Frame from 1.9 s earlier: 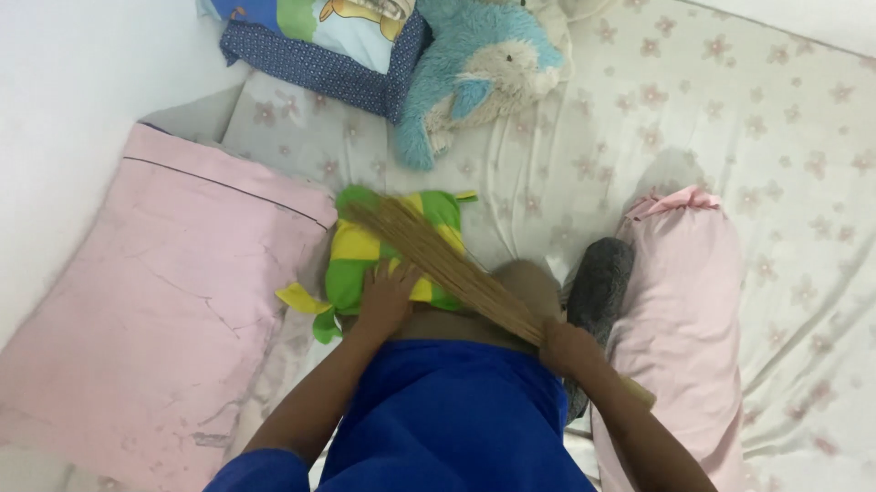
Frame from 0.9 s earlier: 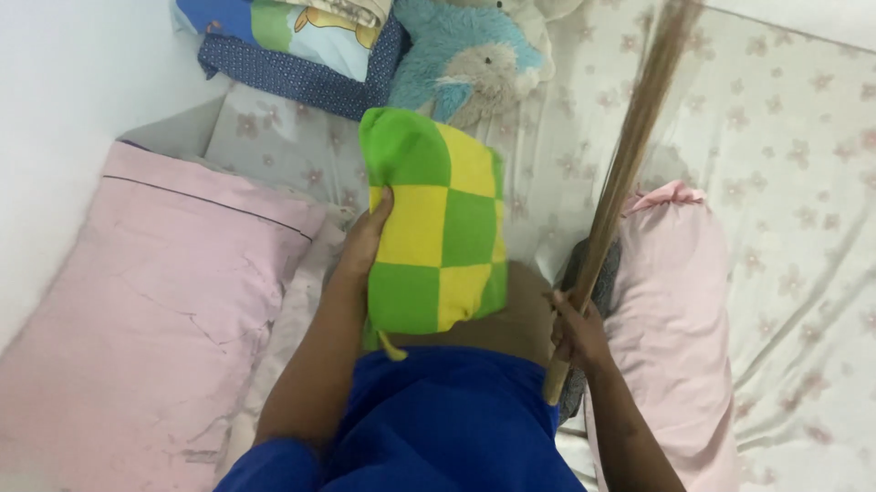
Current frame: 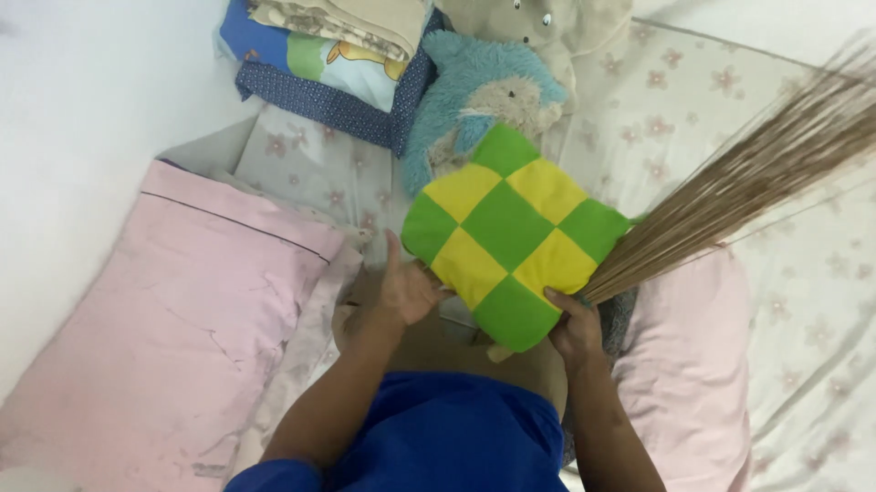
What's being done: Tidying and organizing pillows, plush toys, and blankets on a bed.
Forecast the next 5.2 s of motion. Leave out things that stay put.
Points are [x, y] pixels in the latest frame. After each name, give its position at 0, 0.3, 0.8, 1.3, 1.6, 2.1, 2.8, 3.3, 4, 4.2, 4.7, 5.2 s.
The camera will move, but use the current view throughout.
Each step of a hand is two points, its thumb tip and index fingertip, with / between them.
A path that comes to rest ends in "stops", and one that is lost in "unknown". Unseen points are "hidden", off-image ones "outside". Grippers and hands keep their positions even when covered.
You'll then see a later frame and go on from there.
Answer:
green and yellow checkered cushion: [509, 235] [479, 259] [379, 135] [386, 15] [392, 11] [393, 29] [404, 25] [393, 47] [379, 77] stops
stick hand broom: [698, 212] [618, 188] [606, 241] [618, 272] [614, 287] [608, 294] [619, 289] [629, 318] [579, 286] [566, 270] [515, 289] [551, 334]
small dark gray bolster: [613, 328] [613, 328] [613, 328] [613, 328] [613, 328] [613, 328] [613, 328] [613, 328] [613, 328] [613, 328] outside [674, 485]
left hand: [388, 233]/[447, 245] [426, 220]/[434, 210] [373, 109]/[366, 82] outside outside [414, 58]/[393, 11] outside unknown
right hand: [551, 291]/[556, 268] [535, 311]/[542, 301] [561, 328]/[575, 332] [566, 344]/[580, 352] [561, 339]/[569, 351] [555, 338]/[565, 349] [556, 337]/[565, 349] [562, 368]/[581, 373] [546, 327]/[573, 336] [542, 318]/[550, 326] [606, 451]/[628, 446] [619, 470]/[632, 476]

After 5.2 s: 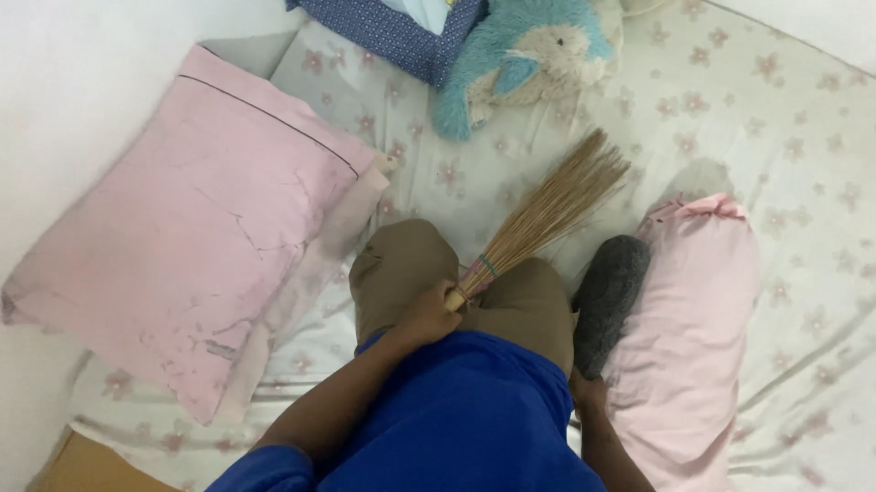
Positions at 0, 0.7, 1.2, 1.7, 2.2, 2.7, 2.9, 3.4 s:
stick hand broom: [531, 230] [544, 212] [554, 240] [554, 240] [554, 240] [554, 240] [553, 226] [529, 197]
small dark gray bolster: [605, 312] [621, 290] [613, 303] [606, 289] [600, 276] [591, 253] [597, 238] [608, 320]
left hand: [461, 315]/[456, 286] [467, 267]/[462, 253] [490, 213]/[467, 225] [493, 203]/[472, 207] [502, 189]/[482, 197] [495, 190]/[473, 200] [497, 239]/[477, 242] [487, 299]/[470, 286]
right hand: [568, 360]/[578, 371] [590, 326]/[620, 336] [553, 307]/[612, 329] unknown

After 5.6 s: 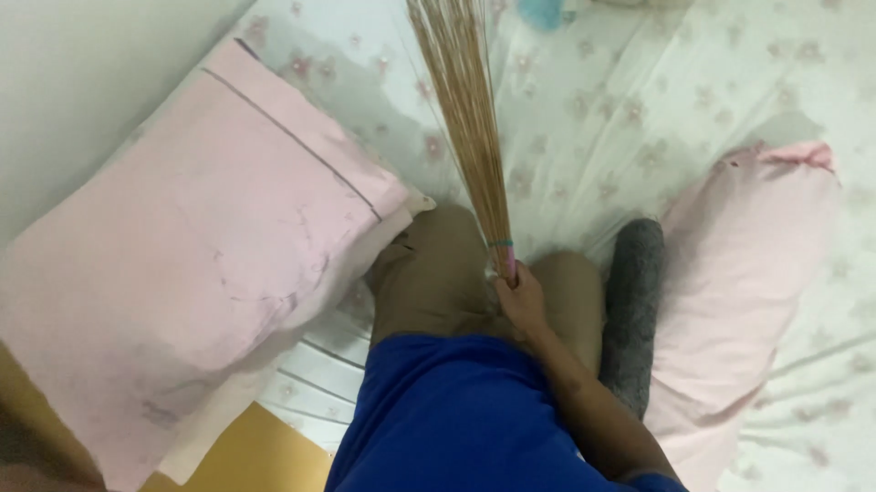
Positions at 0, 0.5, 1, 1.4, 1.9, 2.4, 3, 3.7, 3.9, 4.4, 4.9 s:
stick hand broom: [479, 157] [628, 212] [633, 221] [791, 254] [728, 221] [805, 231] [559, 225] [652, 210] [474, 250] [517, 219] [655, 199]
pink pillow with black stripe: [192, 260] [192, 260] [219, 241] [425, 241] [437, 213] [539, 181] [544, 201] [549, 212] [561, 195] [558, 195] [539, 202]
right hand: [495, 281]/[499, 269] [595, 322]/[608, 319] [595, 320]/[604, 323] [680, 337]/[708, 328] [631, 315]/[646, 302] [673, 324]/[690, 313] [596, 337]/[610, 340] [646, 317]/[655, 330] [579, 342]/[608, 339] [597, 328]/[614, 326] [657, 323]/[675, 335]

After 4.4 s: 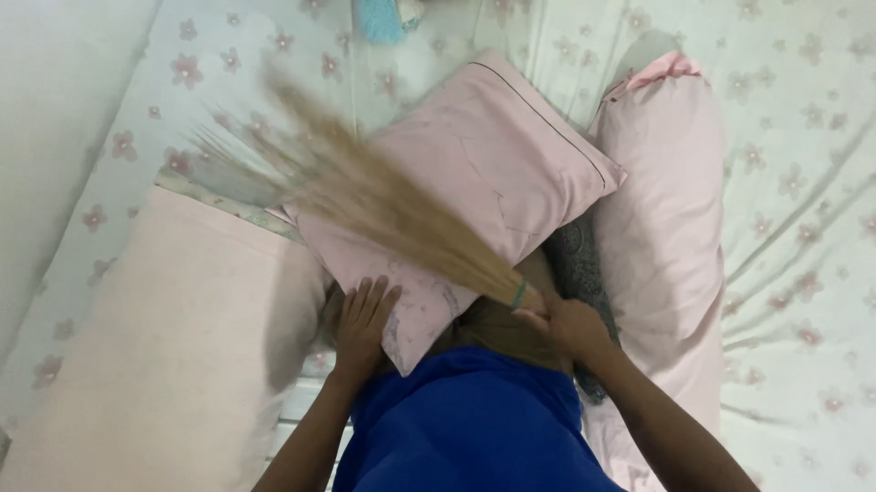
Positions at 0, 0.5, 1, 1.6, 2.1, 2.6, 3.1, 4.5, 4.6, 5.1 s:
stick hand broom: [424, 232] [544, 170] [757, 209] [832, 226] [549, 214] [676, 203] [732, 203] [659, 221] [802, 225] [813, 268]
pink pillow with black stripe: [452, 198] [439, 210] [473, 155] [589, 192] [601, 190] [585, 204] [589, 211] [589, 196] [591, 196] [594, 191]
left hand: [391, 319]/[394, 288] [385, 309]/[379, 278] [412, 186]/[396, 151] [489, 235]/[476, 242] [506, 280]/[498, 277] [488, 267]/[488, 267] [499, 276]/[485, 267] [472, 297]/[506, 268] [471, 297]/[507, 269] [487, 289]/[507, 258]
right hand: [525, 309]/[544, 300] [580, 283]/[604, 287] [669, 302]/[637, 320] [734, 324]/[710, 346] [600, 323]/[628, 339] [664, 318]/[690, 337] [737, 320]/[761, 347] [699, 340]/[728, 356] [750, 324]/[760, 358] [725, 326]/[704, 351]

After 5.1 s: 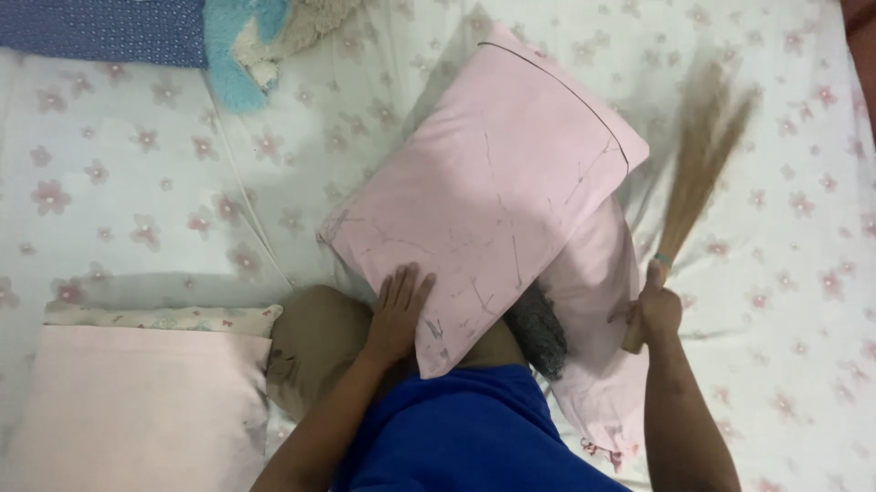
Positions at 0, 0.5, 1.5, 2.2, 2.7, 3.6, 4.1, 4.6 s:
stick hand broom: [687, 198] [662, 228] [486, 172] [401, 194] [366, 262] [376, 251] [388, 210] [436, 181]
pink pillow with black stripe: [482, 194] [504, 155] [331, 230] [322, 269] [320, 257] stops
left hand: [427, 312]/[433, 277] [433, 210]/[419, 172] [326, 305]/[317, 297] [300, 346]/[293, 357] [294, 346]/[283, 355] [299, 344]/[289, 360] [297, 344]/[285, 353] [273, 362]/[260, 362]
right hand: [641, 270]/[636, 297] [616, 281]/[607, 310] [518, 297]/[527, 292] [475, 282]/[493, 277] [464, 302]/[490, 291] [464, 289]/[493, 283] [455, 274]/[484, 274] [487, 255]/[500, 258]

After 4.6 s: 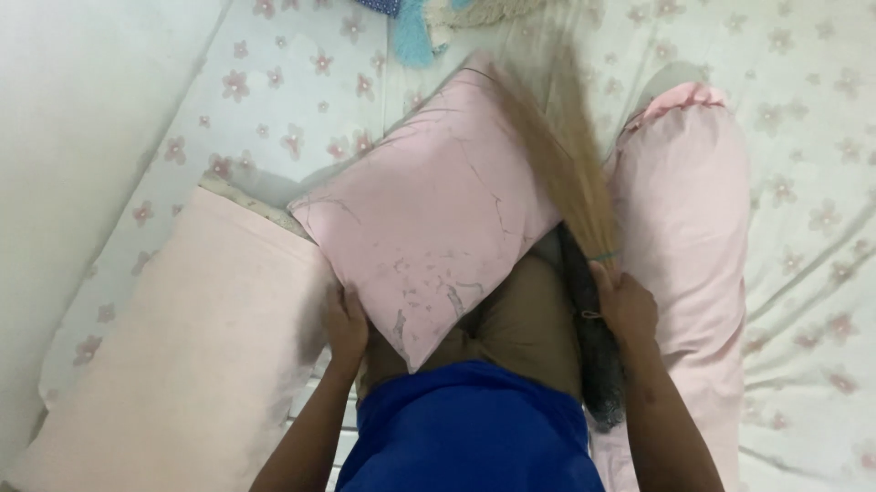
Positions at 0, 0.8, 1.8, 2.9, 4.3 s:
stick hand broom: [578, 184] [703, 198] [577, 181] [695, 212] [695, 212]
pink pillow with black stripe: [438, 212] [418, 61] [440, 233] [436, 252] [232, 66]
left hand: [361, 290]/[347, 284] [333, 103]/[327, 87] [377, 259]/[353, 255] [346, 253]/[353, 242] [214, 139]/[206, 178]
right hand: [593, 277]/[602, 284] [668, 300]/[643, 322] [570, 298]/[593, 302] [547, 240]/[503, 239] [367, 232]/[369, 234]

